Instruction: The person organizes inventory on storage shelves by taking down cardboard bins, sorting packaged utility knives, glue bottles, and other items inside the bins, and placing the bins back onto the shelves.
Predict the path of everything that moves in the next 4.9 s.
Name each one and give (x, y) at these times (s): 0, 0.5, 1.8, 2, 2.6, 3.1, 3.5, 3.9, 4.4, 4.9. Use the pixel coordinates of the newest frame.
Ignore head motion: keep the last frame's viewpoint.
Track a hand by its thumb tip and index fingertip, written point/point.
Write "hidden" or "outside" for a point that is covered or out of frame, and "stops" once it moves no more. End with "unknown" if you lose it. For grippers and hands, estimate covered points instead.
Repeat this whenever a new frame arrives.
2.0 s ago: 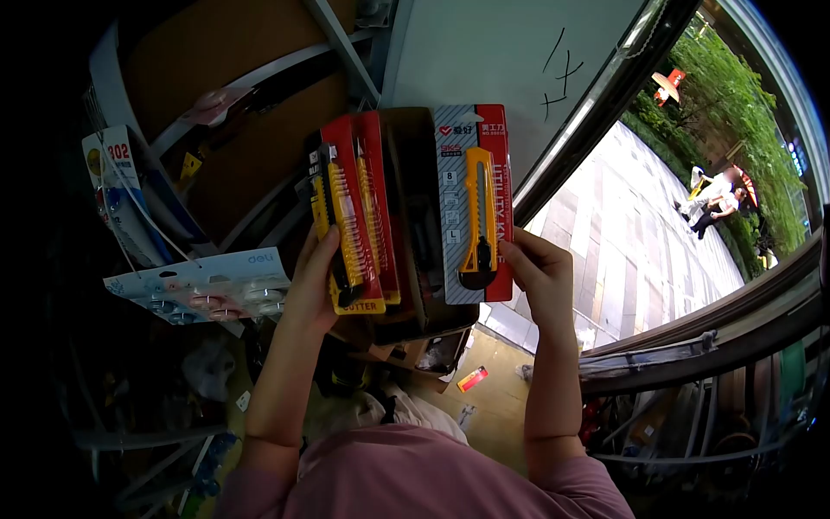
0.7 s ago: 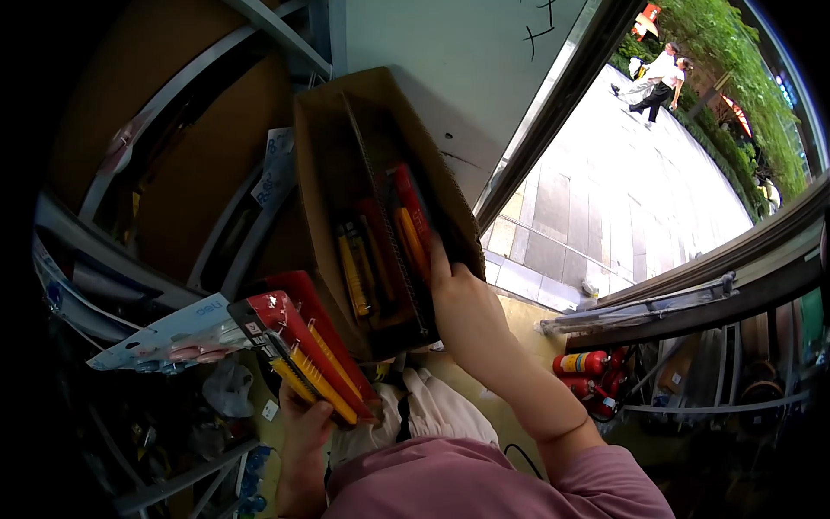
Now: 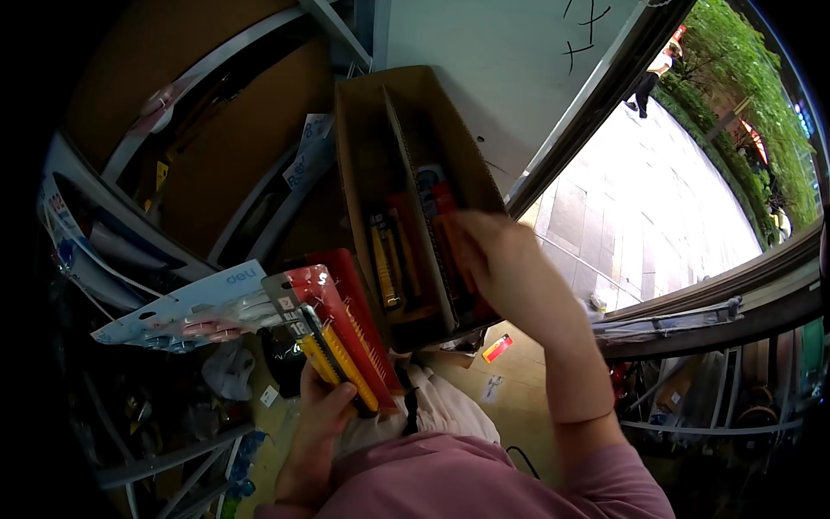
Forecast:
bunch of red and yellow cutter packs: (335, 337) (330, 342) (338, 320) (339, 345) (348, 348) (344, 344) (350, 348) (367, 351) (341, 343) (334, 351)
small stack of red and yellow cutter packs: (394, 257) (394, 257) (394, 257) (394, 257) (398, 267) (393, 241) (392, 148) (476, 174) (510, 324) (342, 87)
left hand: (347, 385)/(340, 339) (339, 386)/(329, 350) (350, 371)/(357, 332) (333, 407)/(356, 343) (354, 404)/(364, 343) (356, 401)/(362, 338) (365, 405)/(358, 347) (378, 409)/(366, 353) (371, 398)/(350, 338) (349, 405)/(335, 352)
right hand: (472, 247)/(456, 223) (366, 308)/(397, 259) (389, 442)/(367, 430) (463, 375)/(439, 359) (396, 232)/(378, 212) (389, 229)/(388, 207) (433, 126)/(434, 81) (525, 116)/(493, 65) (542, 124)/(494, 60) (438, 27)/(453, 1)

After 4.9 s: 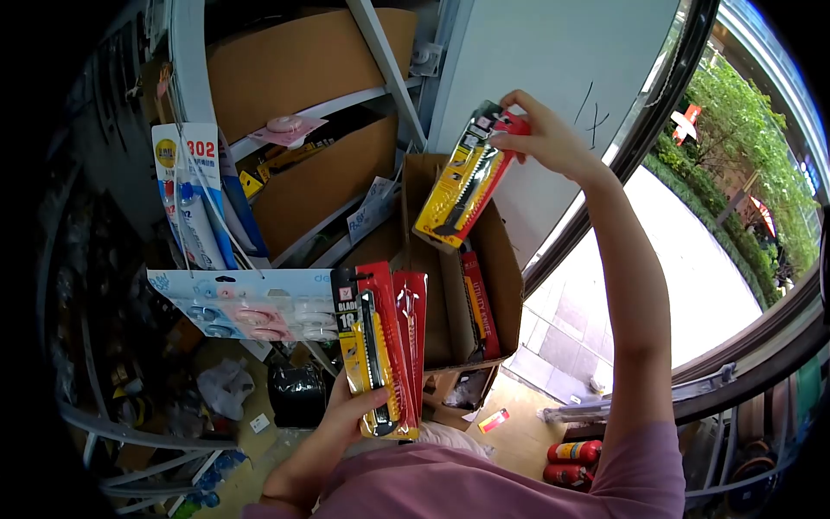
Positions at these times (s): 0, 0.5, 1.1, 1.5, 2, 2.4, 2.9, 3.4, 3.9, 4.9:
bunch of red and yellow cutter packs: (380, 350) (375, 377) (376, 381) (377, 383) (380, 382) (378, 386) (380, 385) (410, 364) (402, 373) (392, 372)
small stack of red and yellow cutter packs: (468, 178) (428, 176) (424, 194) (424, 194) (429, 239) (426, 266) (420, 272) stops
left hand: (385, 391)/(377, 354) (386, 426)/(373, 382) (388, 426)/(371, 387) (391, 427)/(373, 389) (394, 425)/(379, 388) (392, 427)/(377, 394) (396, 428)/(379, 392) (399, 402)/(417, 368) (397, 417)/(396, 381) (398, 419)/(390, 385)
right hand: (491, 139)/(502, 119) (438, 152)/(438, 130) (429, 174)/(426, 154) (432, 175)/(428, 151) (431, 213)/(422, 202) (434, 233)/(428, 221) (433, 194)/(427, 194) (441, 292)/(435, 253) (453, 196)/(443, 183) (432, 165)/(430, 150)

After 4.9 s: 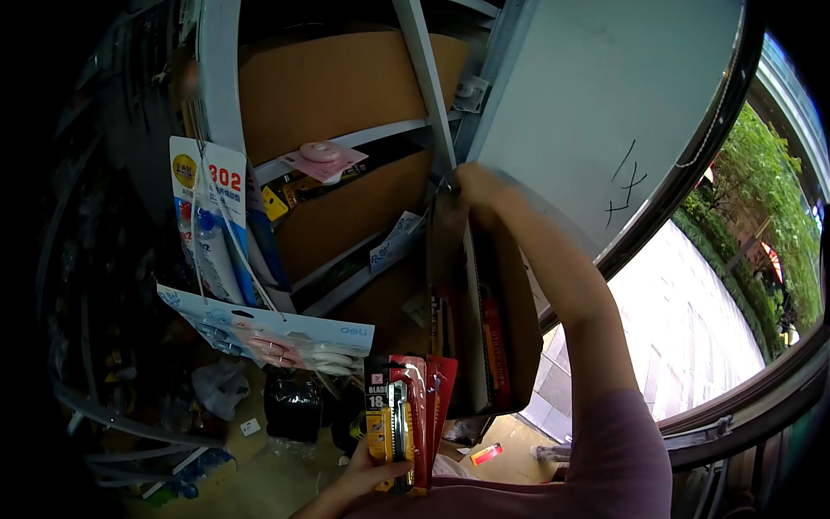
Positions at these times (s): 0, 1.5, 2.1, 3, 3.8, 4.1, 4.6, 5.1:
bunch of red and yellow cutter packs: (407, 419) (414, 421) (406, 423) (404, 426) (417, 412) (413, 415) (385, 416) (381, 415)
small stack of red and yellow cutter packs: (444, 322) (444, 322) (444, 322) (445, 333) (449, 290) (452, 269) (464, 261) (462, 264)
left hand: (409, 465)/(404, 431) (412, 469)/(406, 429) (406, 470)/(397, 432) (408, 470)/(405, 439) (428, 452)/(423, 423) (425, 459)/(418, 429) (399, 460)/(386, 421) (395, 457)/(384, 419)
right hand: (464, 206)/(463, 190) (476, 255)/(453, 248) (457, 257)/(445, 246) (451, 329)/(445, 306) (456, 244)/(451, 235) (453, 221)/(446, 213) (458, 207)/(451, 204) (453, 210)/(447, 210)

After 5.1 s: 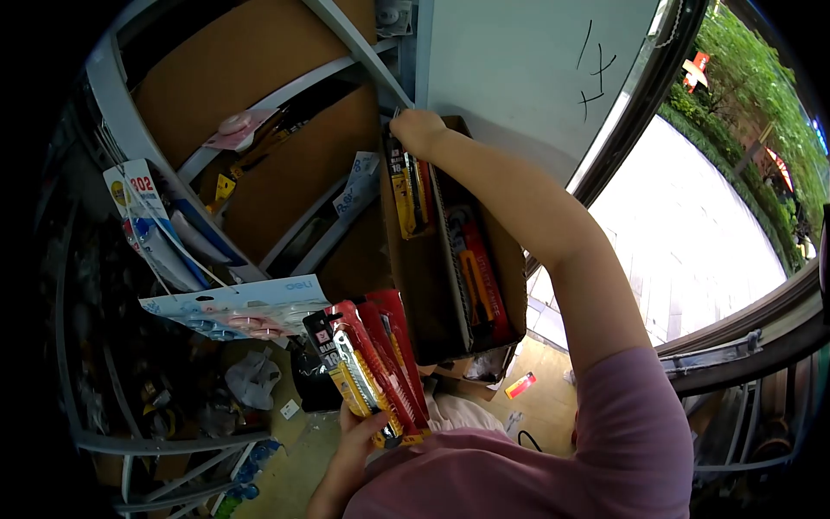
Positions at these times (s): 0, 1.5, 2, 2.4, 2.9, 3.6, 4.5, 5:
bunch of red and yellow cutter packs: (371, 368) (417, 181) (415, 205) (421, 210) (418, 230) (424, 276) stops
small stack of red and yellow cutter packs: (411, 188) hidden (409, 153) (410, 157) (410, 171) hidden (412, 197) (412, 197)
left hand: (384, 412)/(370, 373) (431, 207)/(376, 161) (436, 223)/(390, 208) (410, 232)/(401, 199) (429, 282)/(413, 245) (407, 221)/(409, 208) (415, 354)/(392, 320) (417, 354)/(395, 321)
right hand: (405, 138)/(401, 139) (410, 130)/(408, 127) (412, 127)/(408, 125) (412, 126)/(408, 124) (408, 133)/(405, 123) (426, 170)/(420, 167) (416, 146)/(401, 136) (413, 128)/(398, 119)

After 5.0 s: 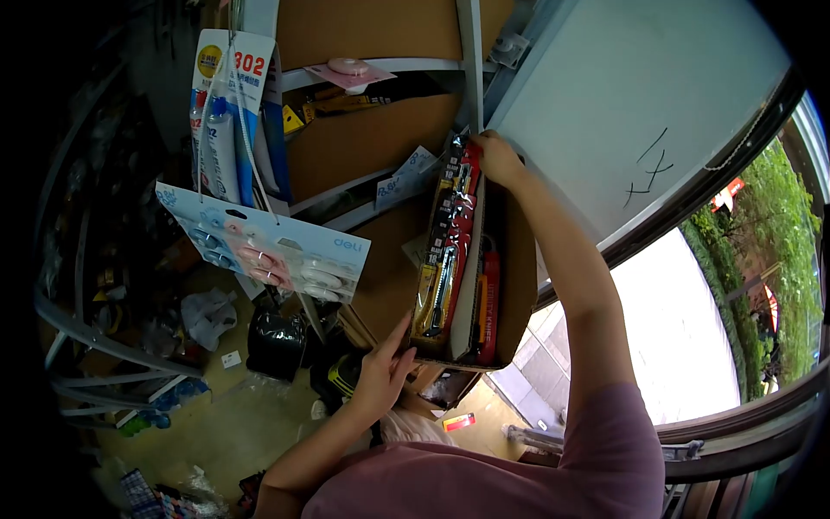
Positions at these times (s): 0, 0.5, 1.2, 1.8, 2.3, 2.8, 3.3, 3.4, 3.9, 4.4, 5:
yellow utility knife on grey and red card: (484, 301) (484, 301) (484, 301) (484, 301) (484, 301) (485, 304) (561, 277) (589, 280) (498, 276) (423, 289) (443, 305)
left hand: (413, 354)/(405, 315) (412, 353)/(406, 314) (415, 346)/(409, 303) (414, 347)/(410, 303) (415, 346)/(413, 302) (413, 346)/(409, 303) (455, 333)/(453, 279) (492, 307)/(490, 248) (442, 299)/(452, 271) (387, 314)/(393, 287) (420, 319)/(425, 302)
right hand: (480, 152)/(470, 138) (477, 157)/(468, 139) (538, 253)/(532, 231) (482, 243)/(484, 236) (482, 249)/(484, 240) (482, 253)/(485, 242) (568, 257)/(578, 234) (596, 251)/(605, 234) (585, 197)/(573, 200) (478, 244)/(481, 234) (478, 238)/(479, 224)

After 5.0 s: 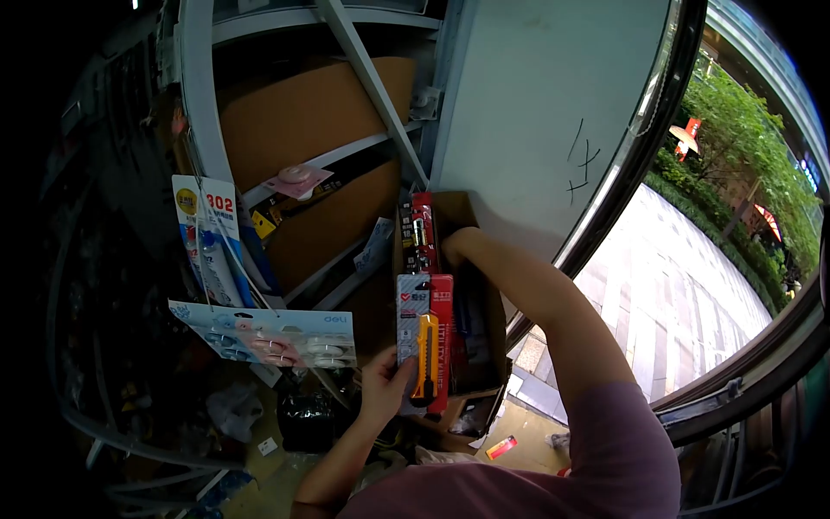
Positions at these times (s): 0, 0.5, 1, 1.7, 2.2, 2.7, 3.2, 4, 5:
yellow utility knife on grey and red card: (424, 344) (427, 343) (432, 314) (472, 345) (543, 338) (554, 306) (533, 320) (501, 338) (477, 335)
blue utility knife on grey and red card: (469, 320) (475, 260) (501, 278) (472, 249) (534, 244) (553, 232) (529, 248) (505, 280) (480, 284)
left hand: (412, 361)/(413, 346) (417, 360)/(418, 346) (410, 326)/(416, 313) (446, 351)/(446, 323) (498, 258)/(500, 207) (494, 243)/(490, 228) (470, 263)/(468, 252) (465, 299)/(461, 285) (443, 273)/(446, 263)
right hand: (450, 278)/(448, 265) (468, 247)/(474, 223) (530, 323)/(537, 307) (484, 356)/(496, 323) (497, 360)/(527, 312) (509, 347)/(529, 306) (500, 375)/(516, 334) (490, 368)/(497, 341) (476, 377)/(483, 373)

